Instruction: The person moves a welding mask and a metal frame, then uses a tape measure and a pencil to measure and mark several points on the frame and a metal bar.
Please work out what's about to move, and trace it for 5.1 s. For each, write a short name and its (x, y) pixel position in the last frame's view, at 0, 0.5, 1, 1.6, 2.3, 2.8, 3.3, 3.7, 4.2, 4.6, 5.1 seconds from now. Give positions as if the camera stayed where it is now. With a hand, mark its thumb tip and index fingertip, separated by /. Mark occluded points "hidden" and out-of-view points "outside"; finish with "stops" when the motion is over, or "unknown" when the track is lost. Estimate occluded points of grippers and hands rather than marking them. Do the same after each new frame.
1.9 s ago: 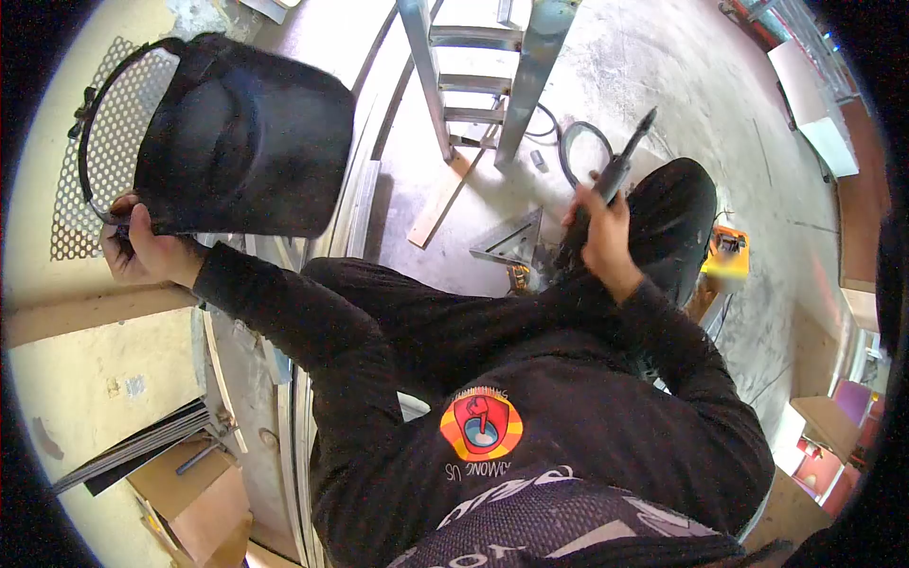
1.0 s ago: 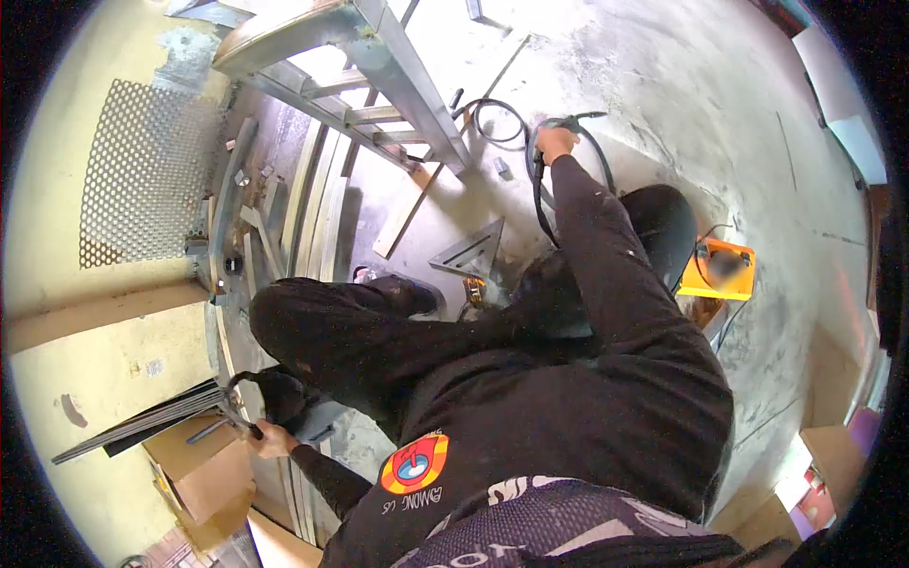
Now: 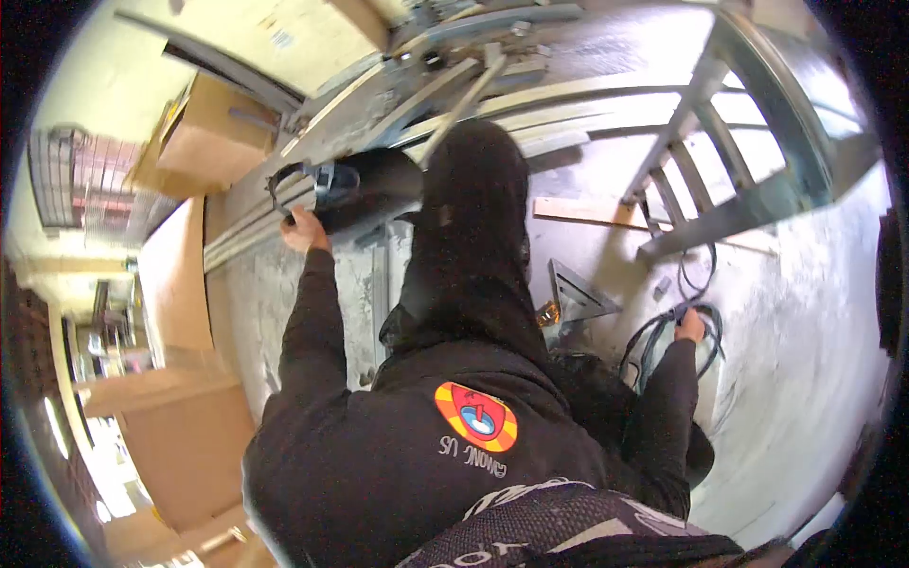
black welding mask: (355, 192) (295, 163) (350, 161) (347, 158) (354, 174) stops
black welding torch: (687, 311) (698, 314) (699, 327) (691, 317) (693, 324) stops
left hand: (295, 204)/(293, 216) (281, 180)/(284, 189) (330, 200)/(325, 202) (344, 201)/(328, 217) (400, 212)/(383, 201) (394, 211)/(385, 202) (412, 219)/(404, 210) (431, 224)/(423, 222) (411, 239)/(403, 236) (391, 249)/(382, 247) (374, 263)/(364, 262)
right hand: (681, 328)/(687, 312) (698, 311)/(700, 310) (686, 319)/(700, 331) (668, 303)/(682, 313) (661, 312)/(673, 321) (647, 317)/(660, 319) (645, 313)/(657, 315) (643, 298)/(655, 299) (641, 298)/(647, 305) (671, 288)/(675, 290) (712, 222)/(704, 227)

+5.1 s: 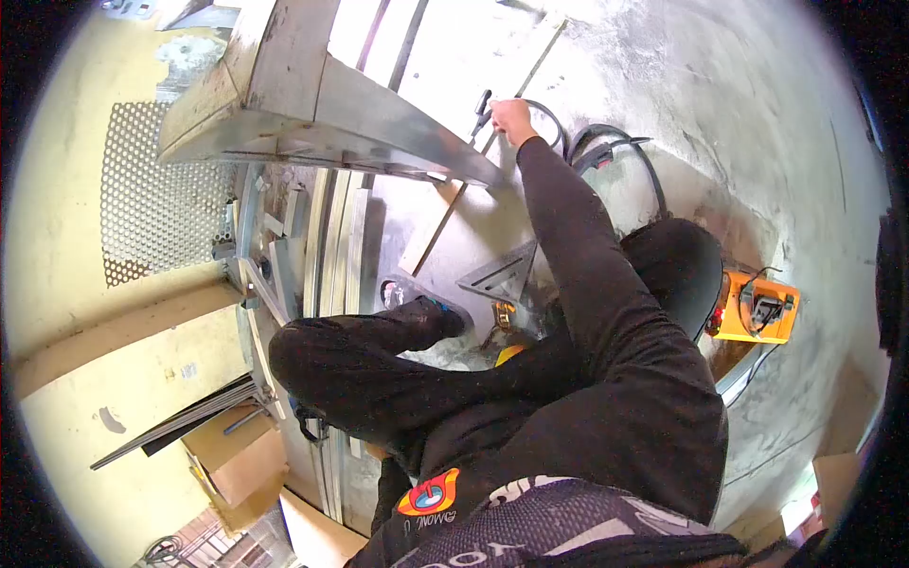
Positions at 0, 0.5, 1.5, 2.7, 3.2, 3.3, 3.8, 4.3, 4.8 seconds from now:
straight square metal bar: hidden hidden hidden outside (635, 181) (592, 207) (535, 274) (653, 182) (653, 182)
welding ground clamp with cable: (483, 109) (484, 113) (652, 78) stops
left hand: (385, 423)/(381, 428) (392, 437)/(390, 443) (377, 411)/(382, 416) (538, 294)/(500, 249) (421, 330)/(410, 289) (416, 321)/(399, 296) (449, 339)/(437, 320) (450, 347)/(441, 321) (448, 354)/(437, 322)
right hand: (487, 99)/(488, 112) (476, 93)/(490, 107) (615, 18)/(607, 16) (728, 43)/(743, 21) (643, 91)/(655, 95) (624, 145)/(634, 132) (610, 211)/(617, 204) (602, 152)/(616, 154) outside

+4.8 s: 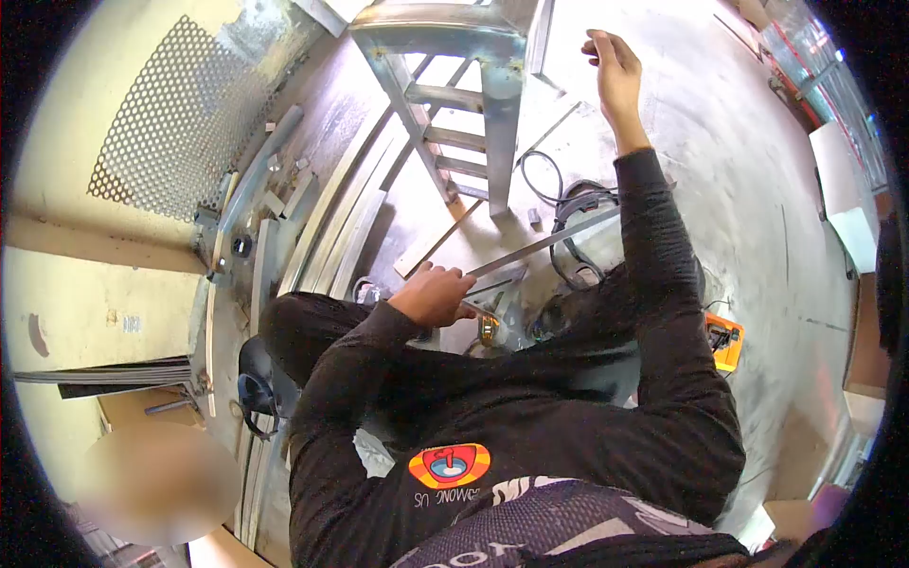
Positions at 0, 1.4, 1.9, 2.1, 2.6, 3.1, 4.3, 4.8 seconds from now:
ladder-like welded metal frame: (462, 97) (427, 111) (411, 97) (403, 90) (376, 67) (397, 112) (419, 112) (435, 120)
right hand: (602, 33)/(589, 33) outside unknown

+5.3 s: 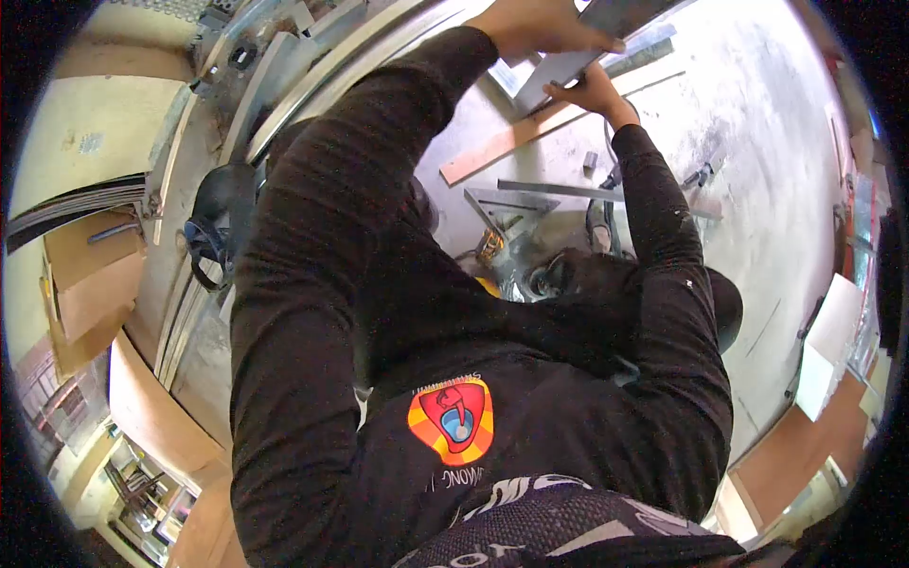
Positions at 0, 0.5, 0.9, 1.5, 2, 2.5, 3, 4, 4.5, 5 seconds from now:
ladder-like welded metal frame: (568, 64) (529, 94) (543, 74) stops
yellow and black tape measure: (490, 247) (486, 246) (479, 228) (489, 157) (509, 142) (552, 158) (564, 165) (549, 163) (561, 170) (558, 177)
left hand: (618, 46)/outside (508, 127)/(495, 72) (481, 146)/(461, 139) (499, 151)/(501, 148) (519, 142)/(507, 133) (438, 82)/(441, 90) (515, 143)/(503, 140) (533, 137)/(507, 110) (535, 123)/(499, 102) (531, 124)/(519, 123)
right hand: (546, 90)/(553, 54) (494, 255)/(490, 247) (470, 237)/(471, 226) (497, 143)/(502, 145) (499, 153)/(516, 127) (545, 152)/(552, 146) (561, 157)/(566, 163) (548, 156)/(553, 162) (558, 166)/(564, 169) (552, 169)/(558, 172)

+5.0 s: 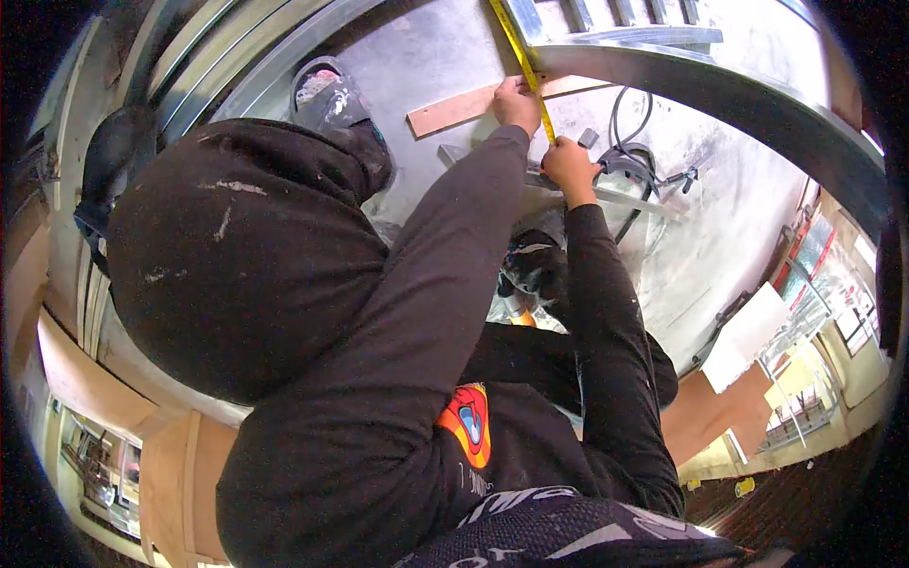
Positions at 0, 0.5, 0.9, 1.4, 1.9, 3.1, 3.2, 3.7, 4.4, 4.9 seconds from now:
yellow and black tape measure: (557, 159) (553, 159) (553, 159) (554, 154) (556, 151) (553, 150) (554, 149) (568, 188) (583, 232) (610, 161)
left hand: (541, 85)/(525, 78) (536, 82)/(527, 83) (536, 83)/(526, 82) (536, 89)/(528, 89) (533, 90)/(528, 89) (534, 85)/(528, 86) (531, 81)/(525, 84) (528, 100)/(523, 102) (516, 162)/(504, 136) (489, 353)/(531, 301)
right hand: (551, 146)/(554, 148) (549, 148)/(551, 151) (550, 147)/(551, 148) (552, 145)/(554, 146) (547, 149)/(556, 145) (543, 144)/(546, 139) (547, 138)/(549, 141) (562, 180)/(562, 180) (580, 227)/(579, 226) (610, 154)/(604, 155)

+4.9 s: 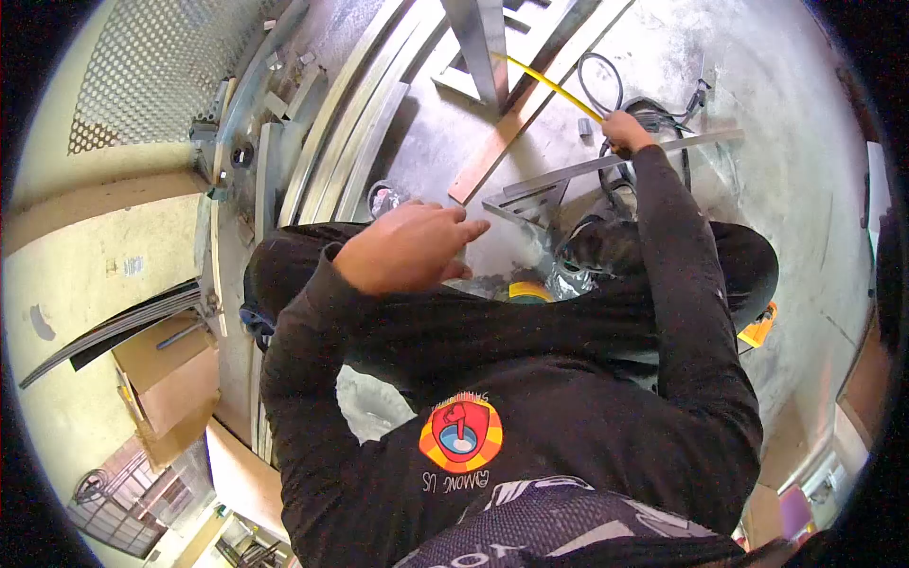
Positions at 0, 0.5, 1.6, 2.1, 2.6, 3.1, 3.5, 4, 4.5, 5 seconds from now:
yellow and black tape measure: (612, 131) (576, 127) (576, 131) (576, 130) (576, 131) (577, 131) (577, 130) (576, 130) (577, 131) (580, 142)
left hand: (457, 273)/(477, 228) (457, 251)/(480, 201) (451, 255)/(478, 204) (450, 258)/(473, 205) (448, 259)/(471, 206) (448, 258)/(472, 204) (450, 258)/(472, 204) (449, 256)/(471, 205) (446, 257)/(469, 206) (453, 263)/(470, 208)
right hand: (604, 125)/(607, 130) (570, 126)/(572, 128) (566, 127)/(568, 128) (566, 125)/(571, 128) (566, 125)/(569, 129) (566, 126)/(569, 127) (566, 125)/(569, 127) (564, 125)/(569, 129) (565, 124)/(570, 129) (573, 118)/(575, 121)

